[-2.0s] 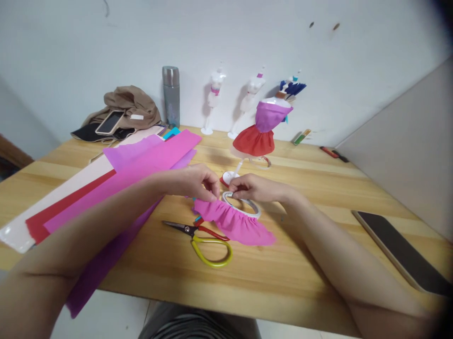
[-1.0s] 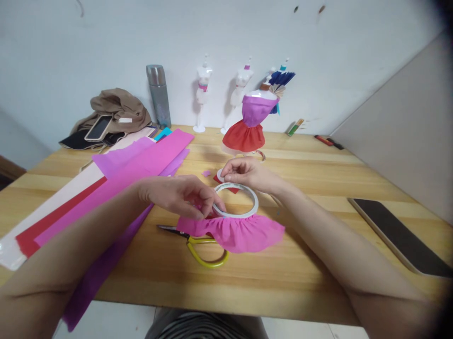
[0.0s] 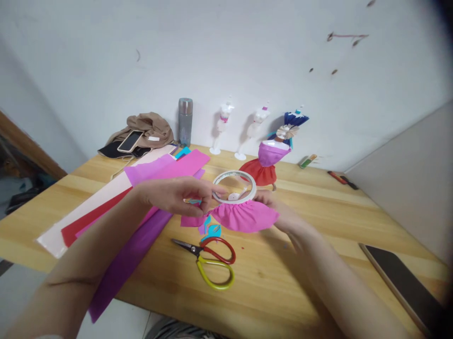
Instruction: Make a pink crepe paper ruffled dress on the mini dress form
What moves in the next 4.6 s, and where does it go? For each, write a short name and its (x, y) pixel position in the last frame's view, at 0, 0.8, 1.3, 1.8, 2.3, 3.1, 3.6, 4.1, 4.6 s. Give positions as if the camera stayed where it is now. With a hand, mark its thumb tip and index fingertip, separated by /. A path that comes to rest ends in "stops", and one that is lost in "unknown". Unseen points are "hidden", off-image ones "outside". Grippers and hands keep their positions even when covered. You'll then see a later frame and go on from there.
pink crepe paper ruffle: (237, 217) (222, 220) (226, 218) (230, 217) (224, 208) (217, 212) (233, 227) (233, 235) (226, 230)
white tape roll: (234, 186) (230, 197) (231, 198) (231, 197) (231, 197) (230, 206) (247, 218) (247, 226) (247, 225)
left hand: (210, 220)/(201, 214) (206, 209)/(207, 206) (214, 201)/(200, 193) (216, 206)/(203, 200) (209, 182)/(203, 188) (200, 187)/(203, 187) (214, 200)/(217, 203) (214, 211)/(215, 215) (212, 214)/(213, 217)
right hand: (237, 212)/(236, 211) (250, 210)/(236, 211) (246, 208)/(240, 211) (247, 204)/(239, 208) (248, 206)/(241, 209) (241, 214)/(243, 221) (258, 230)/(254, 237) (265, 245)/(253, 236) (256, 238)/(256, 246)

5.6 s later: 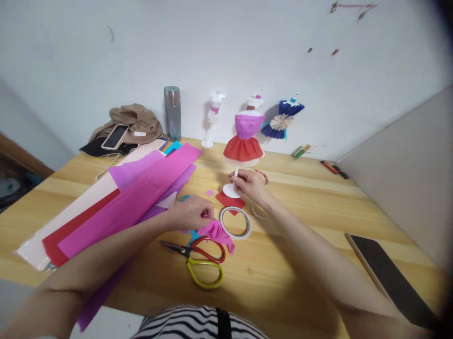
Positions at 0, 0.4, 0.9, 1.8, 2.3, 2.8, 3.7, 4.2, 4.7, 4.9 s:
pink crepe paper ruffle: (216, 233) (217, 232) (219, 230) (220, 231) (219, 229) (216, 231) (229, 239) (250, 215) (249, 212) (245, 205)
white tape roll: (235, 223) (235, 223) (235, 223) (235, 223) (235, 223) (232, 223) (242, 228) (289, 199) (284, 188) (280, 185)
mini dress form with purple top and red skirt: (244, 148) (222, 171) (222, 172) (220, 172) (225, 175) stops
left hand: (206, 220)/(206, 224) (209, 222)/(207, 226) (206, 220)/(206, 224) (206, 221)/(207, 226) (205, 219)/(206, 222) (202, 214)/(203, 219) (206, 212)/(207, 216) (221, 199)/(223, 203) (226, 203)/(227, 205) (222, 196)/(223, 198)
right hand: (229, 178)/(231, 182) (227, 181)/(224, 188) (231, 191)/(224, 198) (231, 189)/(225, 187) (238, 190)/(237, 193) (229, 228)/(226, 235) (249, 237)/(252, 247) (280, 214)/(279, 220) (277, 197)/(277, 202) (271, 193)/(270, 198)

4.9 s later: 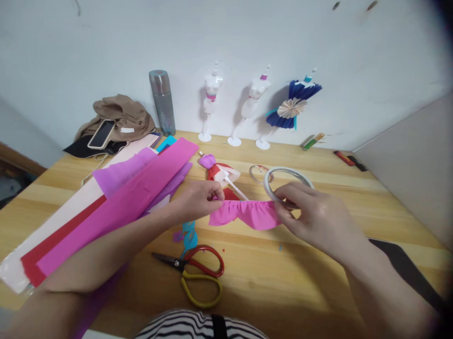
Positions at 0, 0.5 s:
pink crepe paper ruffle: (245, 214) (224, 253)
white tape roll: (288, 188) (248, 210)
left hand: (218, 203)/(219, 205) (198, 247)/(199, 253)
right hand: (276, 200)/(276, 206) (257, 232)/(251, 235)

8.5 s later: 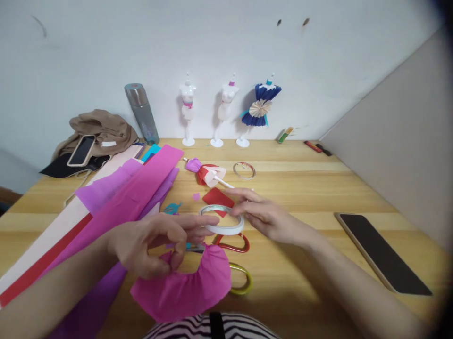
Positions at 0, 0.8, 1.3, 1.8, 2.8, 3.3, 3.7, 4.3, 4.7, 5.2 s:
pink crepe paper ruffle: (185, 290) (179, 230) (200, 209) (161, 169) (183, 216) (202, 221) (212, 209) (217, 190) (226, 195) (216, 249)
white tape roll: (222, 219) (267, 207) (264, 219) stops
mini dress form with purple top and red skirt: (211, 176) (211, 176) (213, 177) (215, 179) (196, 191) (203, 202) stops
left hand: (168, 275)/(171, 277) (169, 217)/(165, 219) (184, 199)/(176, 197) (141, 160)/(134, 164) (163, 198)/(152, 198) (186, 207)/(179, 209) (196, 195)/(194, 193) (197, 184)/(196, 182) (210, 187)/(196, 183) (207, 232)/(191, 232)
right hand: (247, 214)/(230, 218) (282, 221)/(268, 213) (270, 214)/(264, 212) (231, 187)/(234, 193) (220, 207)/(221, 215) (222, 184)/(214, 191) (228, 186)/(228, 185) (235, 173)/(241, 173) (246, 177)/(251, 175) (222, 227)/(230, 227)

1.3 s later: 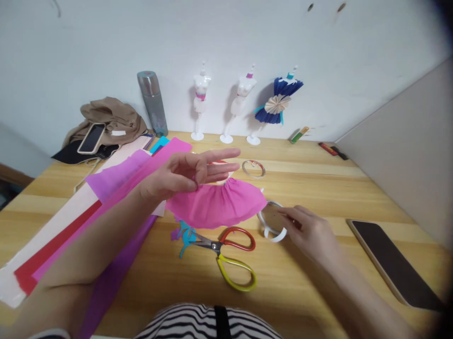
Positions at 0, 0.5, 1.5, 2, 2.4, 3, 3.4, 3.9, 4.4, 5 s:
pink crepe paper ruffle: (216, 204) (179, 159) (201, 210) (215, 217) (224, 205) (229, 186) (240, 192) (224, 246) (209, 241) (204, 234)
mini dress form with purple top and red skirt: (222, 173) (224, 175) (206, 186) (213, 197) stops
left hand: (199, 193)/(191, 190) (160, 149)/(151, 153) (182, 189)/(168, 189) (201, 201)/(193, 202) (208, 190)/(205, 187) (209, 179)/(207, 177) (225, 182)/(210, 178) (216, 228)/(199, 226) (200, 228)/(184, 224) (205, 215)/(188, 216)
right hand: (280, 214)/(272, 212) (239, 185)/(242, 191) (231, 204)/(230, 211) (236, 180)/(226, 187) (242, 183)/(240, 181) (249, 169)/(254, 170) (263, 174)/(268, 173) (231, 223)/(238, 224) (226, 230)/(228, 227) (222, 225)/(229, 230)

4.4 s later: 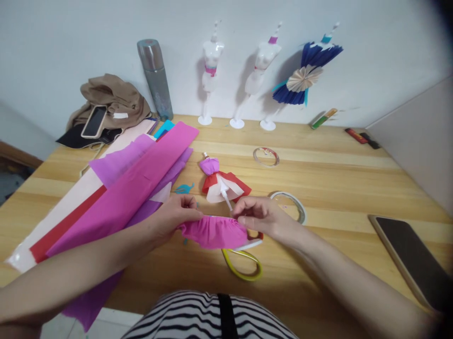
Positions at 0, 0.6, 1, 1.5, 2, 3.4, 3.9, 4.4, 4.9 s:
pink crepe paper ruffle: (214, 232) (210, 223) (218, 224) (214, 231) (216, 228) (227, 206) (221, 217) (226, 224) (240, 242)
left hand: (205, 217)/(188, 213) (211, 205)/(192, 205) (204, 204)/(194, 205) (204, 216)/(191, 211) (216, 215)/(191, 206) (206, 189)/(201, 197) (201, 188)/(201, 197) (198, 189)/(196, 180) (246, 225)/(241, 226)
right hand: (233, 221)/(235, 217) (229, 215)/(236, 221) (230, 216)/(232, 221) (228, 217)/(235, 220) (234, 209)/(229, 210) (248, 201)/(240, 204) (249, 215)/(236, 218) (250, 217)/(238, 212) (252, 220)/(230, 215)

